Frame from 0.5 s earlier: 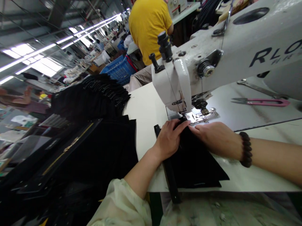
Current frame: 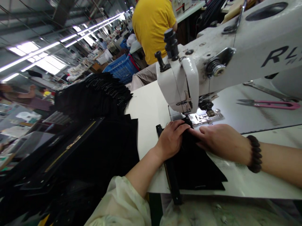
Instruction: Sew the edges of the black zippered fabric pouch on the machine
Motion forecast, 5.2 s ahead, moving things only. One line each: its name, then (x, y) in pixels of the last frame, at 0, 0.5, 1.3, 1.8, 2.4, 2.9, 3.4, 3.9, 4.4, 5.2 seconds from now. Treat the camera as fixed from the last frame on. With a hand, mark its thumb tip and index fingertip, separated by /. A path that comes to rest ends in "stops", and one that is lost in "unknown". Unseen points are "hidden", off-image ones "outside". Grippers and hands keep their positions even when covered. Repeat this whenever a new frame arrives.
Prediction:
black zippered fabric pouch: (190, 160) (193, 161) (192, 159) (185, 150) (181, 151) (183, 152) (182, 152) (181, 152) (181, 151) (182, 148)
left hand: (180, 132)/(189, 127) (185, 135)/(192, 129) (185, 134)/(192, 128) (205, 167)/(199, 139) (190, 172)/(192, 170) (195, 175)/(203, 171) (202, 181)/(204, 173) (207, 183)/(200, 177) (203, 186)/(201, 180) (198, 150)/(194, 135)

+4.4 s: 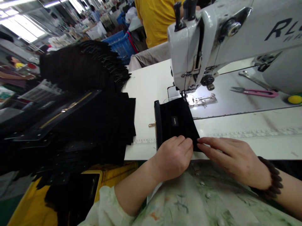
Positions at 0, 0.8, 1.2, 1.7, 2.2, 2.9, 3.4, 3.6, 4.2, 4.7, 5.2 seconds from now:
black zippered fabric pouch: (176, 126) (176, 125) (173, 117) (173, 113) (172, 111) (170, 102) stops
left hand: (192, 151)/(189, 149) (189, 128)/(188, 116) (185, 119)/(185, 111) (188, 127)/(192, 123) (188, 126)/(191, 122) (183, 116)/(186, 113) (184, 114)/(184, 116) (182, 112)/(183, 113) (179, 109)/(183, 113) (176, 107)/(182, 104) (186, 111)/(189, 111)
right hand: (210, 151)/(199, 147) (208, 145)/(204, 152) (195, 131)/(198, 142) (199, 131)/(196, 135) (197, 126)/(196, 133) (190, 115)/(191, 121) (191, 114)/(190, 117) (192, 115)/(191, 118) (191, 117)/(190, 118) (187, 120)/(184, 113) (187, 121)/(188, 118)

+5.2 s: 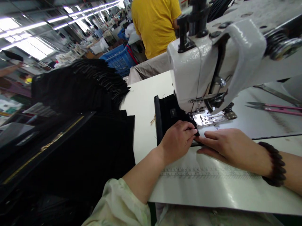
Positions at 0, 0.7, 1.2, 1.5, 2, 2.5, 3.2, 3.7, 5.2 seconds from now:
black zippered fabric pouch: (174, 119) (174, 118) (173, 116) (173, 115) (173, 115) (173, 115) (173, 115) (172, 112) (169, 107)
left hand: (195, 134)/(198, 132) (193, 136)/(198, 134) (192, 131)/(197, 129) (191, 129)/(194, 129) (193, 131)/(195, 132) (194, 131)/(195, 133) (192, 133)/(195, 132) (189, 128)/(192, 127) (176, 125)/(173, 115)
right hand: (198, 149)/(197, 140) (198, 147)/(199, 142) (194, 144)/(196, 138) (199, 145)/(196, 136) (199, 146)/(197, 139) (207, 141)/(203, 138) (203, 141)/(198, 136) (200, 137)/(197, 132) (200, 136)/(197, 132)

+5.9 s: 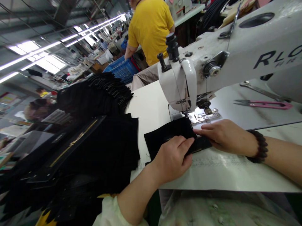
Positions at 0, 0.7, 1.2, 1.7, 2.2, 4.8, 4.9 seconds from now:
black zippered fabric pouch: (172, 143) (172, 142) (173, 142) (171, 139) (171, 139) (168, 126) (167, 125)
left hand: (190, 153)/(193, 140) (193, 134)/(192, 126) (194, 135)/(193, 128) (193, 135)/(192, 128) (194, 150)/(195, 137) (185, 134)/(191, 128) (186, 134)/(190, 129)
right hand: (204, 134)/(190, 131) (210, 136)/(194, 133) (205, 135)/(195, 132) (206, 135)/(199, 138) (206, 143)/(203, 145) (201, 129)/(198, 124) (198, 133)/(196, 128)

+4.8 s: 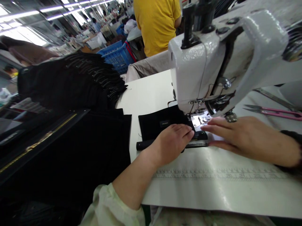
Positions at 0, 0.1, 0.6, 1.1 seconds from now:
right hand: (210, 136)/(203, 129) (205, 141)/(200, 134) (204, 137)/(203, 138) (208, 138)/(201, 140)

